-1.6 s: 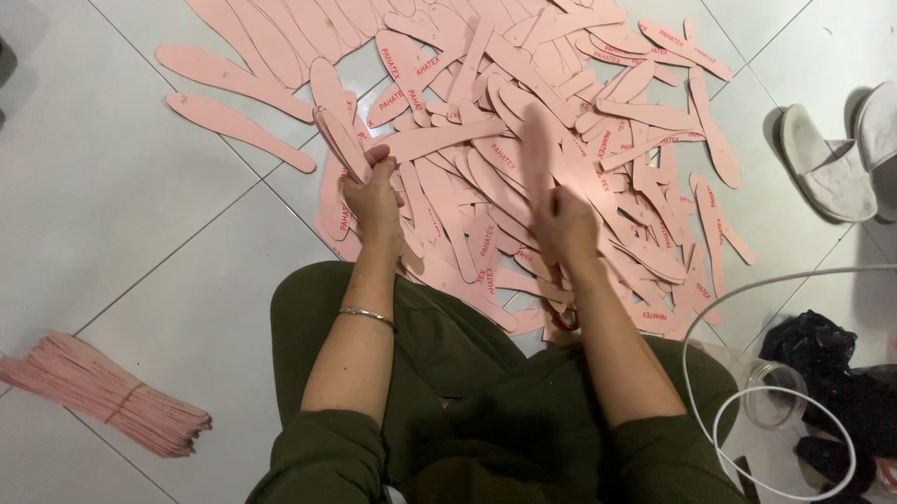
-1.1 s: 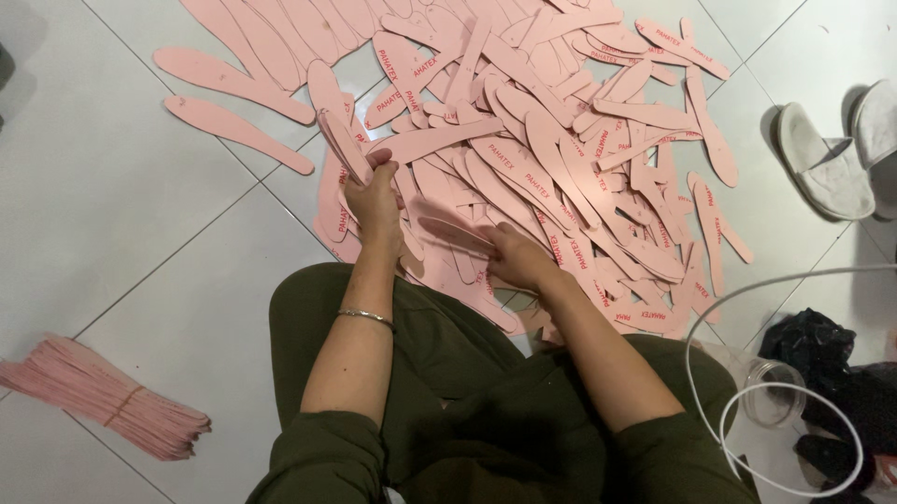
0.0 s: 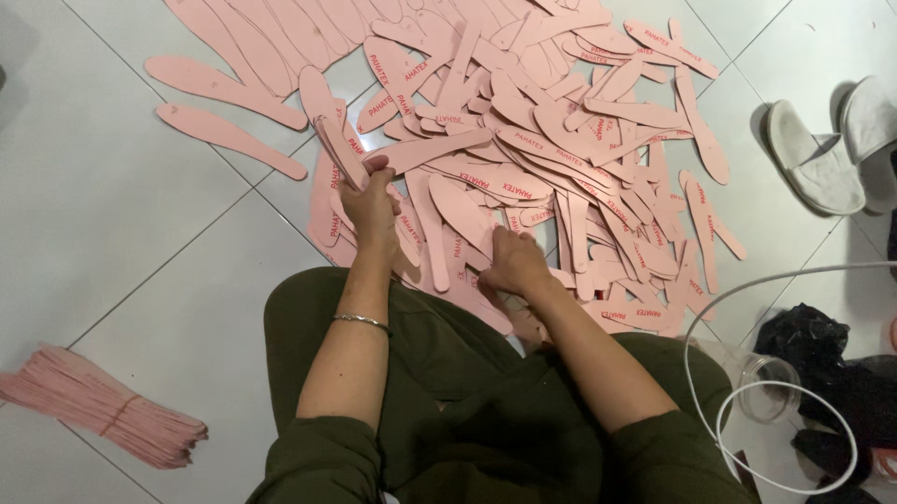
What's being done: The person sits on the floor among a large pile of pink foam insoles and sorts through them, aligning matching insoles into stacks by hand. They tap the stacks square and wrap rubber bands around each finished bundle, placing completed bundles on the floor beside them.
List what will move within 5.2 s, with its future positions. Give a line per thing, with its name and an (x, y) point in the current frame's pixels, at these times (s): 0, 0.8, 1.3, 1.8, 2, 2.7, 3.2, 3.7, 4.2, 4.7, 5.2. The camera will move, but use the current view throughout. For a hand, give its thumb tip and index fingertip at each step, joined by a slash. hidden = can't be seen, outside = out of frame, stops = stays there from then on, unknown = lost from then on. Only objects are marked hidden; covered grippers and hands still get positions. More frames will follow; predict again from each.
stack of pink insoles: (363, 189) (364, 191) (423, 195) (379, 180) (334, 180) (331, 177) (339, 177) (352, 177) (418, 192) (411, 182) (414, 182)
plain pink insole: (472, 227) (531, 190) (536, 193) hidden hidden hidden hidden hidden hidden hidden hidden
large bunch of pink insoles: hidden (461, 267) (462, 263) (467, 223) (507, 169) (565, 153) (556, 173) (543, 187) (540, 153) hidden hidden
pink foam insole: hidden hidden hidden hidden hidden hidden hidden hidden hidden (473, 227) (520, 164)
left hand: (387, 166)/(375, 160) (392, 169)/(378, 161) (433, 200)/(427, 206) (412, 168)/(412, 157) (353, 156)/(355, 145) (351, 155)/(351, 146) (362, 159)/(365, 149) (378, 162)/(372, 155) (448, 177)/(446, 190) (448, 179)/(442, 173) (449, 184)/(442, 179)
right hand: (490, 276)/(502, 243) (516, 225)/(538, 211) (455, 274)/(482, 254) (474, 247)/(472, 224) (536, 216)/(540, 198) (574, 203)/(572, 199) (565, 206)/(565, 189) (555, 197)/(559, 197) (550, 193)/(550, 187) (498, 237)/(491, 226) (532, 202)/(525, 190)

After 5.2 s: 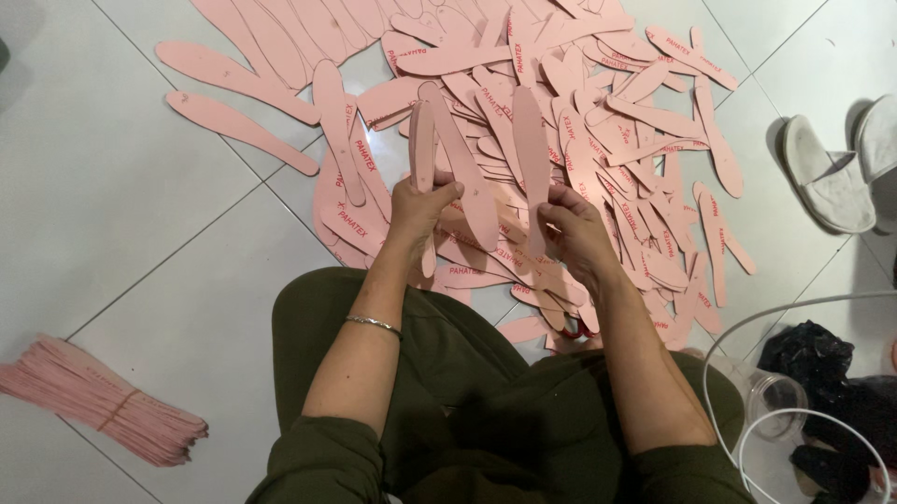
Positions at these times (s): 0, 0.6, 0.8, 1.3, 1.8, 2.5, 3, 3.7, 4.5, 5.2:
stack of pink insoles: (425, 182) (443, 191) (441, 191) (429, 183) (455, 197) (469, 213) (401, 182) (374, 176) (442, 194) (426, 181)
pink foam insole: (462, 168) (482, 192) (482, 188) (469, 174) (493, 201) (505, 218) (432, 161) (400, 147) (483, 184) (457, 174)
pink foam insole: (533, 168) (559, 258) (553, 264) (517, 229) (515, 219) (509, 221) (435, 166) (403, 151) (483, 188) (457, 178)
pink foam insole: hidden hidden hidden hidden hidden hidden hidden (521, 184) (556, 196) (498, 218)
left hand: (460, 186)/(453, 180) (476, 203)/(472, 197) (476, 200)/(472, 194) (467, 187)/(461, 180) (486, 216)/(482, 211) (502, 229)/(498, 226) (439, 174)/(427, 171) (406, 159)/(394, 161) (478, 200)/(472, 196) (452, 186)/(446, 183)
right hand: (543, 207)/(537, 195) (529, 224)/(540, 232) (526, 226)/(529, 233) (524, 221)/(525, 198) (526, 215)/(521, 193) (517, 207)/(514, 200) (497, 243)/(506, 220) (523, 216)/(520, 206) (521, 202)/(518, 202) (529, 224)/(526, 208)

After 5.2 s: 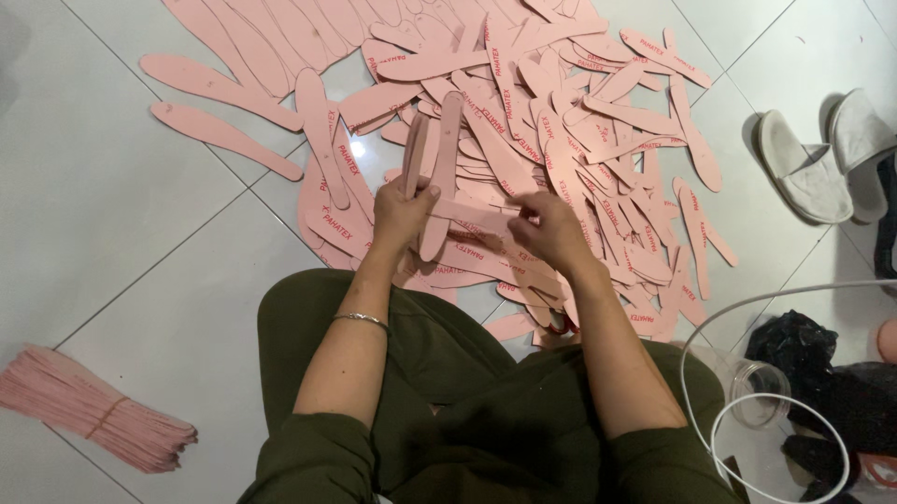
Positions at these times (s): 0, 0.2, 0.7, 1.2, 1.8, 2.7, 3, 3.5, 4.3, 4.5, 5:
stack of pink insoles: (412, 185) (414, 194) (440, 208) (467, 241) (444, 223) (455, 238) (455, 236) (451, 223) (455, 235) (445, 225) (441, 226)
pink foam insole: (484, 218) (493, 215) (468, 204) (501, 219) (494, 228) (458, 241) hidden hidden hidden hidden hidden
left hand: (438, 188)/(432, 186) (440, 181)/(435, 186) (421, 177)/(469, 198) (455, 198)/(492, 236) (427, 200)/(469, 211) (434, 212)/(484, 213) (438, 213)/(481, 214) (436, 204)/(478, 206) (429, 209)/(469, 198) (433, 209)/(471, 200) (418, 196)/(449, 188)
right hand: (514, 224)/(512, 208) (533, 229)/(531, 225) (488, 229)/(481, 220) (494, 232)/(484, 221) (492, 216)/(494, 190) (464, 237)/(467, 204) (459, 244)/(461, 215) (455, 236)/(458, 235) (466, 246)/(471, 225) (457, 255)/(456, 225) (454, 253)/(457, 256)

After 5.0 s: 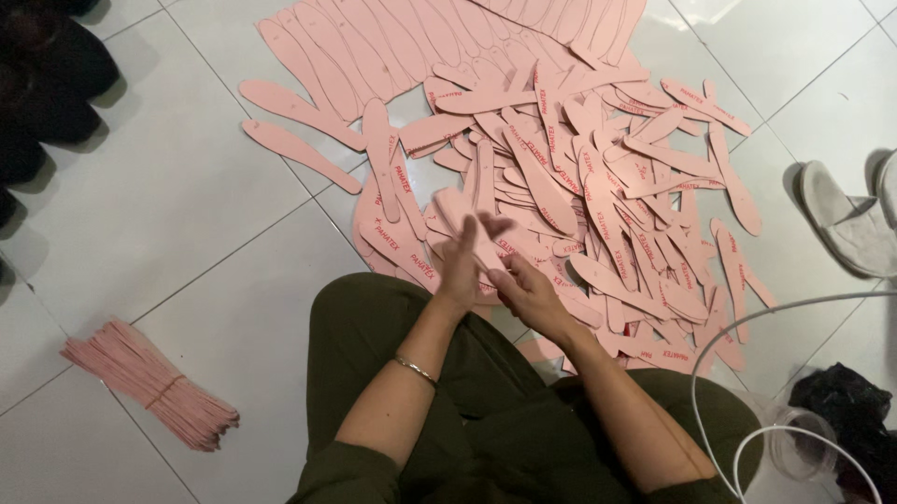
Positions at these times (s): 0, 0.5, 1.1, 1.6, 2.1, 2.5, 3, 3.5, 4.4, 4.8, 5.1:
stack of pink insoles: (479, 246) (473, 262) (504, 254) (500, 253) (513, 255) (510, 251) (519, 256) (515, 254) (513, 247) stops
left hand: (462, 216)/(489, 212) (445, 213)/(465, 209) (510, 251)/(519, 247) (503, 246)/(522, 246) (517, 257)/(518, 251) (503, 241)/(520, 243) (506, 243)/(517, 241) (505, 240)/(512, 235) (500, 239)/(506, 234) (492, 233)/(503, 229) (487, 231)/(501, 229)
right hand: (489, 273)/(492, 277) (481, 288)/(481, 299) (527, 245)/(524, 241) (556, 230)/(547, 224) (530, 244)/(525, 240) (553, 231)/(549, 223) (536, 242)/(526, 238) (528, 253)/(527, 236) (535, 249)/(531, 236) stops

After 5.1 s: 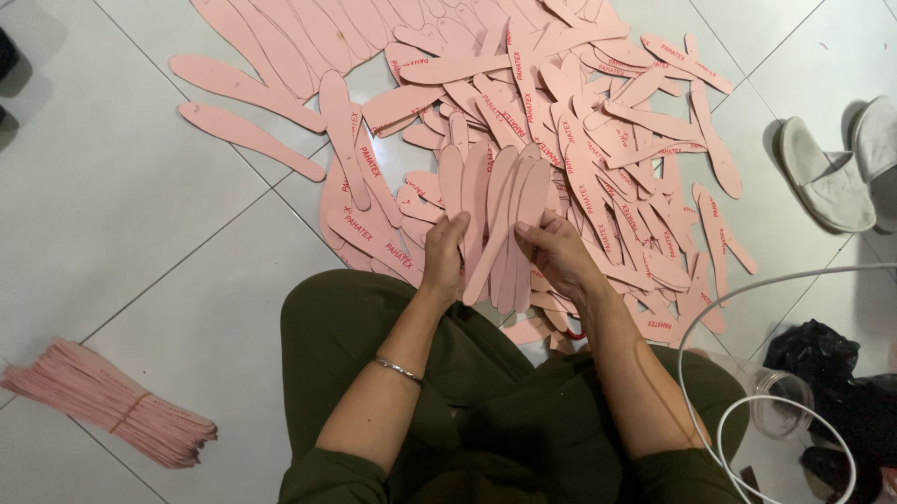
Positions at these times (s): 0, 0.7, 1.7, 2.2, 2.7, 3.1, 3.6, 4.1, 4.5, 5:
stack of pink insoles: (493, 224) (490, 226) (526, 240) (524, 240) (524, 243) (442, 205) (403, 199) stops
handful of pink insoles: hidden hidden hidden hidden hidden hidden (528, 159) (503, 194) (593, 152) (470, 223)
left hand: (465, 211)/(479, 207) (487, 225)/(478, 207) (518, 268)/(511, 244) (523, 268)/(517, 249) (528, 281)/(522, 264) (476, 214)/(461, 229) (438, 194)/(427, 209) stops
right hand: (520, 223)/(513, 215) (520, 225)/(513, 210) (502, 231)/(528, 192) (507, 238)/(548, 188) (501, 239)/(543, 210) (494, 259)/(517, 195) (543, 216)/(549, 213) (515, 257)/(533, 202) (571, 207)/(569, 198) (526, 257)/(551, 209)

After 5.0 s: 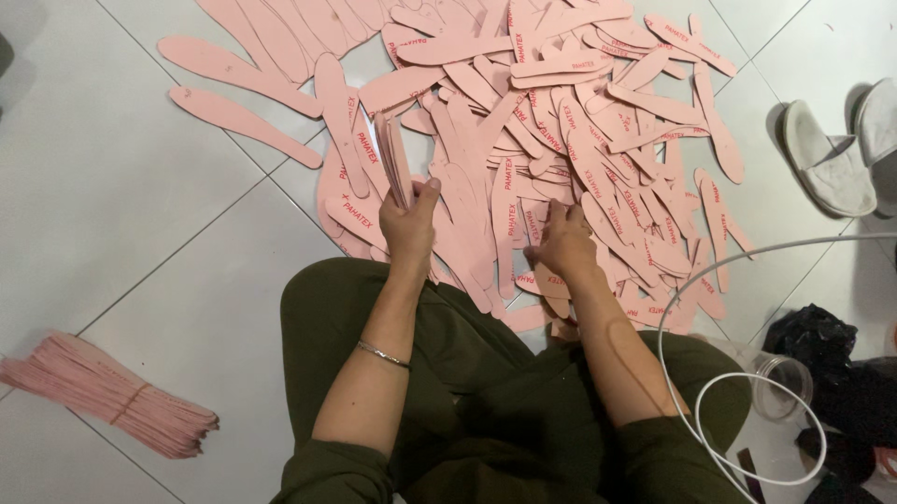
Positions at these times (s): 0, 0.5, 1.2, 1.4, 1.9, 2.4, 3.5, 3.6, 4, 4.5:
stack of pink insoles: (401, 185) (402, 185) (412, 183) (426, 185) (423, 189) (423, 195) (376, 203) (380, 206) (399, 206) (426, 202)
pink insole with red print: hidden hidden (529, 198) (536, 161) (461, 204) (461, 201) (399, 180) (404, 188) (436, 206) (453, 207)
handful of pink insoles: hidden hidden hidden hidden hidden (531, 146) (532, 107) (519, 137) stops
left hand: (434, 178)/(425, 191) (435, 182)/(425, 193) (444, 178)/(438, 188) (461, 186)/(456, 186) (452, 184)/(445, 182) (453, 193)/(443, 186) (393, 173)/(387, 177) (401, 179)/(396, 185) (427, 195)/(426, 201) (446, 193)/(445, 183)
right hand: (526, 244)/(551, 196) (504, 249)/(478, 227) (508, 180)/(521, 181) (528, 163)/(537, 173) (506, 180)/(519, 120) (512, 176)/(518, 121) (560, 188)/(564, 171) (520, 230)/(531, 211) (501, 232)/(515, 214) (494, 238)/(497, 202)

